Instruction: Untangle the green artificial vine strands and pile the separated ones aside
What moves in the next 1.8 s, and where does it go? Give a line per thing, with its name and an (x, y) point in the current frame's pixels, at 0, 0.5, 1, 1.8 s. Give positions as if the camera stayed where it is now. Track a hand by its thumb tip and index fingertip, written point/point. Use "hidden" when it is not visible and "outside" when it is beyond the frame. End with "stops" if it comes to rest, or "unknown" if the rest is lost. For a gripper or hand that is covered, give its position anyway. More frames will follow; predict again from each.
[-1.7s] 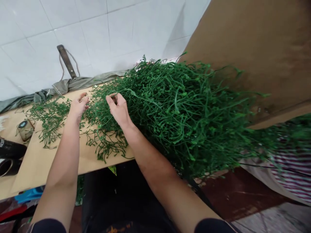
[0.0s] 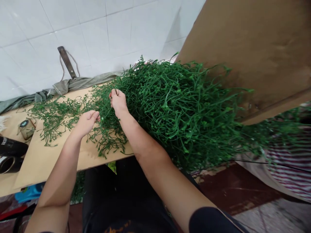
green artificial vine strand: hidden hidden (102, 100) (66, 96)
left hand: (99, 112)/(98, 121) (87, 104)/(88, 106) (101, 96)/(102, 99) (69, 92)/(72, 95)

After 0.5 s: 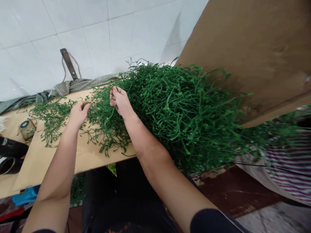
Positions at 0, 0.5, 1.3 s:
green artificial vine strand: hidden (104, 101) (68, 97)
left hand: (89, 105)/(89, 107) (102, 97)/(103, 101) (70, 93)/(74, 96)
right hand: (113, 85)/(113, 93) (108, 88)/(110, 97) (120, 81)/(117, 90)

